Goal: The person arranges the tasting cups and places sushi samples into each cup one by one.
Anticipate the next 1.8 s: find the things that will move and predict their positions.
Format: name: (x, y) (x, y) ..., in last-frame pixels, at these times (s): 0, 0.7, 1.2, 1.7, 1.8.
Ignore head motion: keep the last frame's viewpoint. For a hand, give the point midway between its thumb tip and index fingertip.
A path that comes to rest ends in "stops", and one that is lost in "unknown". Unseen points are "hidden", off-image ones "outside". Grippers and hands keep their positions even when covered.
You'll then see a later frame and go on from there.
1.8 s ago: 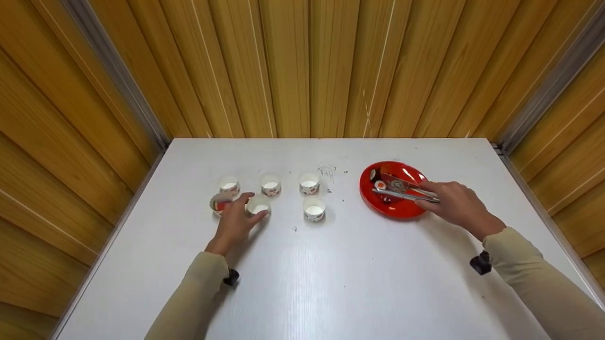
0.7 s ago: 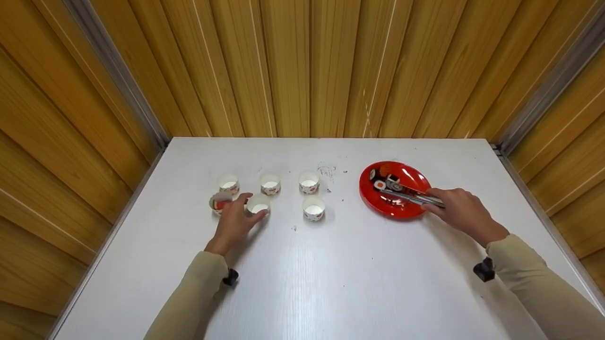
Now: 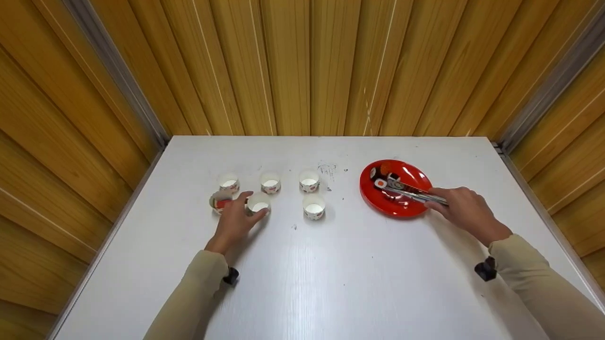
metal tongs: (414, 193) (416, 190) (406, 178) (381, 173) (376, 173)
sushi roll with green center: (395, 185) (396, 183) (385, 172) (359, 167) (354, 166)
right hand: (432, 204) (433, 199) (426, 187) (398, 178) (392, 177)

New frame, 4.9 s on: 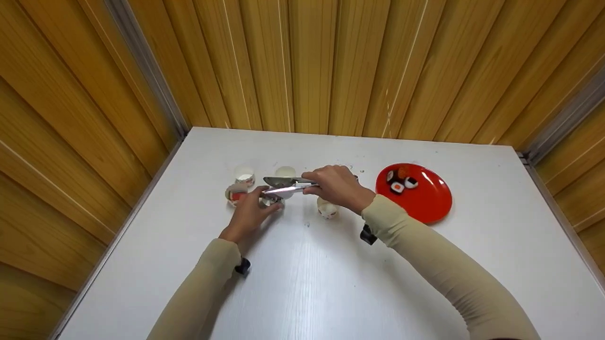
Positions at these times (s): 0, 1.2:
metal tongs: (293, 185) (327, 175)
right hand: (310, 193) (341, 183)

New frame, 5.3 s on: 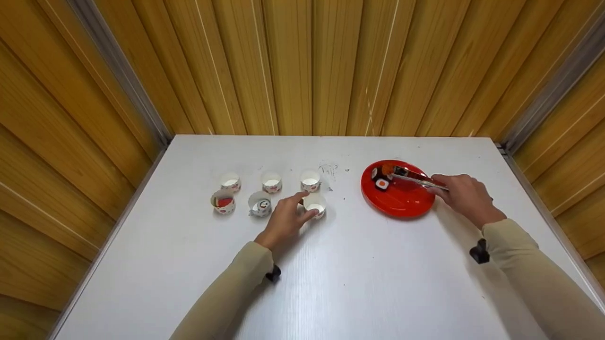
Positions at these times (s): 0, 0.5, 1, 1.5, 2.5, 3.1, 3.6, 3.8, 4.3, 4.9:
metal tongs: (421, 179) (421, 179) (422, 177) (422, 173) (396, 174) (370, 178) (352, 185) (344, 189) stops
sushi roll with white top: (399, 173) (399, 173) (401, 171) (401, 167) (373, 168) (346, 173) (327, 182) (321, 186) (319, 190) (317, 191)
right hand: (435, 189) (435, 190) (438, 188) (441, 185) (415, 182) (387, 187) (369, 192) (362, 195) (359, 197) (357, 199)

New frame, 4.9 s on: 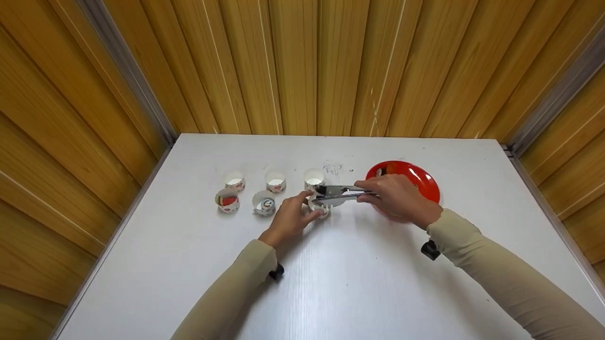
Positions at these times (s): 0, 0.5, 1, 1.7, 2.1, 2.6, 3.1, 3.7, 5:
metal tongs: (345, 193) (345, 192) (348, 191) (362, 186) (370, 184) (386, 182) (396, 179) (401, 172) (398, 168)
sushi roll with white top: (321, 191) (320, 208) stops
left hand: (324, 205) (325, 205) (324, 205) (325, 203) (318, 197) (298, 185) (276, 179) (252, 175) (233, 175)
right hand: (361, 200) (362, 199) (366, 198) (378, 195) (387, 191) (402, 191) (414, 188) (416, 182) (408, 177)

